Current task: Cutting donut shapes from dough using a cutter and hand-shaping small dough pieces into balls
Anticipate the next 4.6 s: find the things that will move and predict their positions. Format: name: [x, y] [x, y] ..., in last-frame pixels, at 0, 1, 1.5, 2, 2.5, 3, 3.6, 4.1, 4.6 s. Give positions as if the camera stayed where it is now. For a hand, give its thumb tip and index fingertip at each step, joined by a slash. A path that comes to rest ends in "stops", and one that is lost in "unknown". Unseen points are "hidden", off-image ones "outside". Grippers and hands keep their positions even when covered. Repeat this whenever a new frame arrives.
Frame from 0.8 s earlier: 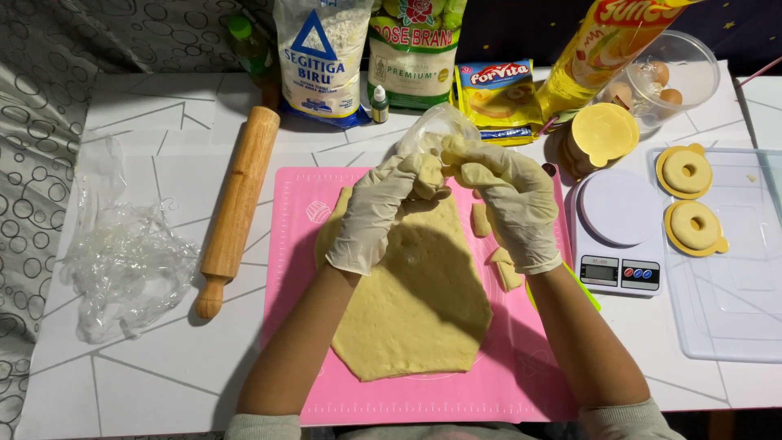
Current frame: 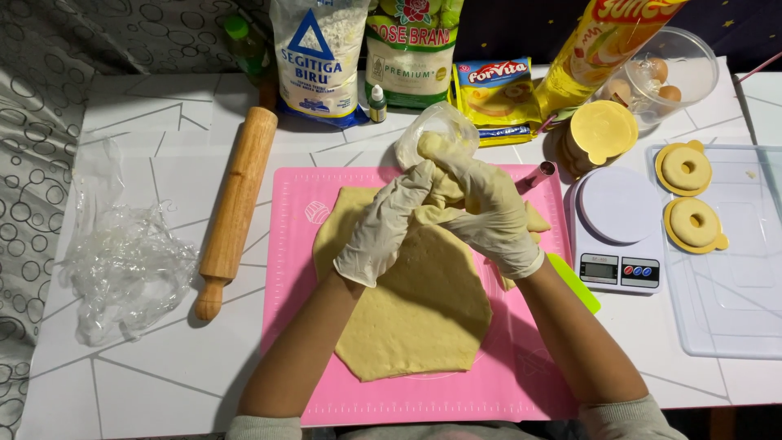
small lump of pale yellow dough: [445, 187] [486, 203] [486, 208] [470, 188] [382, 198] [383, 185] [388, 191] [399, 178] [395, 192]
left hand: [414, 171]/[428, 169] [369, 176]/[380, 172] [391, 157]/[407, 154] [391, 154]/[404, 151] [357, 151]/[384, 181] [368, 153]/[396, 152] [369, 154]/[398, 168] [386, 167]/[395, 156] [393, 146]/[411, 155]
right hand: [422, 215]/[419, 147] [487, 135]/[467, 166] [485, 135]/[461, 174] [510, 125]/[448, 172] [489, 134]/[470, 132] [500, 141]/[480, 141] [501, 136]/[471, 147] [474, 156]/[490, 175] [485, 145]/[486, 161]

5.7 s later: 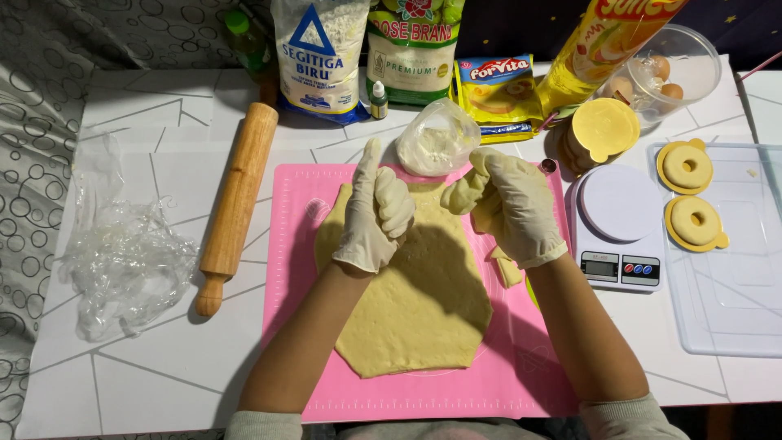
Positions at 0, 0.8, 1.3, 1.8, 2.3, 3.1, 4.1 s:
small lump of pale yellow dough: [389, 199] [398, 186] [402, 190] [392, 184] [395, 196] [388, 182] [431, 175]
left hand: [367, 153]/[373, 198] [378, 145]/[415, 150] [416, 157]/[418, 148] [375, 160]/[393, 154] [393, 145]/[415, 149] [364, 141]/[407, 143] [385, 150]/[425, 137]
right hand: [475, 155]/[477, 168] [479, 146]/[489, 165] [481, 148]/[489, 166] [480, 150]/[485, 168] [481, 153]/[483, 171] [483, 156]/[482, 175] [435, 196]/[427, 179]

